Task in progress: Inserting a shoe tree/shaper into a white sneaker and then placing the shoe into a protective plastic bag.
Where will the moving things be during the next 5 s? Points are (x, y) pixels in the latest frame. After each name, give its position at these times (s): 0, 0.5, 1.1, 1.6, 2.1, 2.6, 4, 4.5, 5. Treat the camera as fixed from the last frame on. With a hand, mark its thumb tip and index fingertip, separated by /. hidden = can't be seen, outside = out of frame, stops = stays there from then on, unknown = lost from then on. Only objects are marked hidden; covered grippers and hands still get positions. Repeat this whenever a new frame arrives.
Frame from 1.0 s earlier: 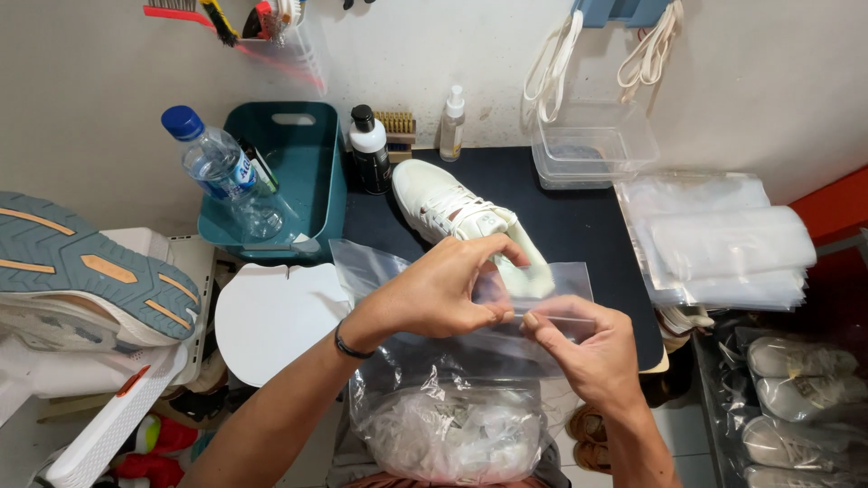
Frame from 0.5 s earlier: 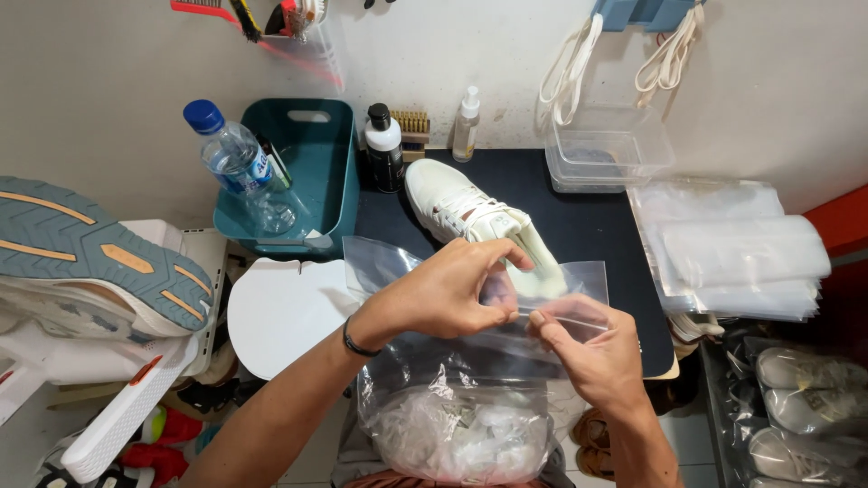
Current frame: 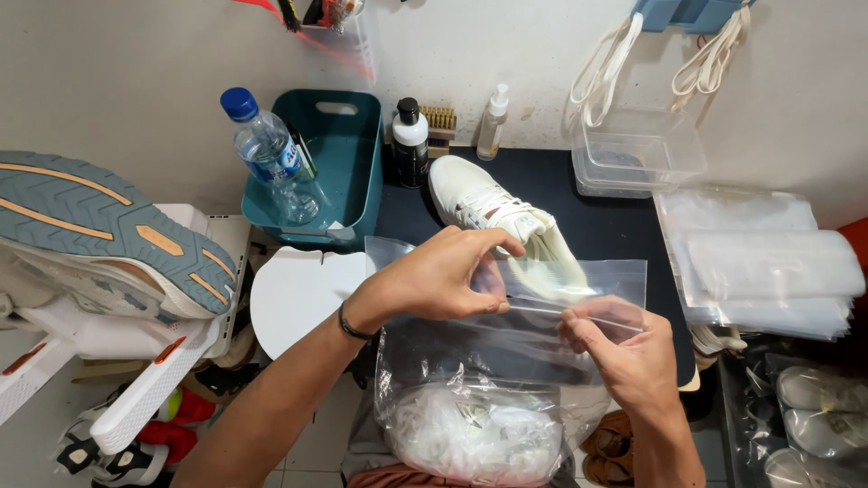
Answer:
white sneaker: (505, 221) (505, 221) (505, 221) (505, 221) (505, 221) (505, 221) (544, 231) (547, 240) (540, 235)
clear zip bag with white packets: (488, 377) (493, 377) (501, 378) (507, 375) (508, 372) (515, 361) (513, 383) stops
left hand: (507, 313)/(526, 264) (494, 305)/(505, 275) (465, 304)/(476, 286) (444, 308)/(458, 292) (408, 305)/(413, 284) (425, 287)/(414, 252) (511, 267)/(480, 204) (477, 229)/(474, 186) (509, 231)/(513, 182)
right hand: (564, 317)/(559, 325) (571, 315)/(567, 324) (586, 317)/(582, 323) (598, 319)/(592, 328) (611, 323)/(607, 331) (644, 340)/(635, 350) (611, 261)/(623, 210) (641, 270)/(646, 226) (588, 219)/(600, 204)

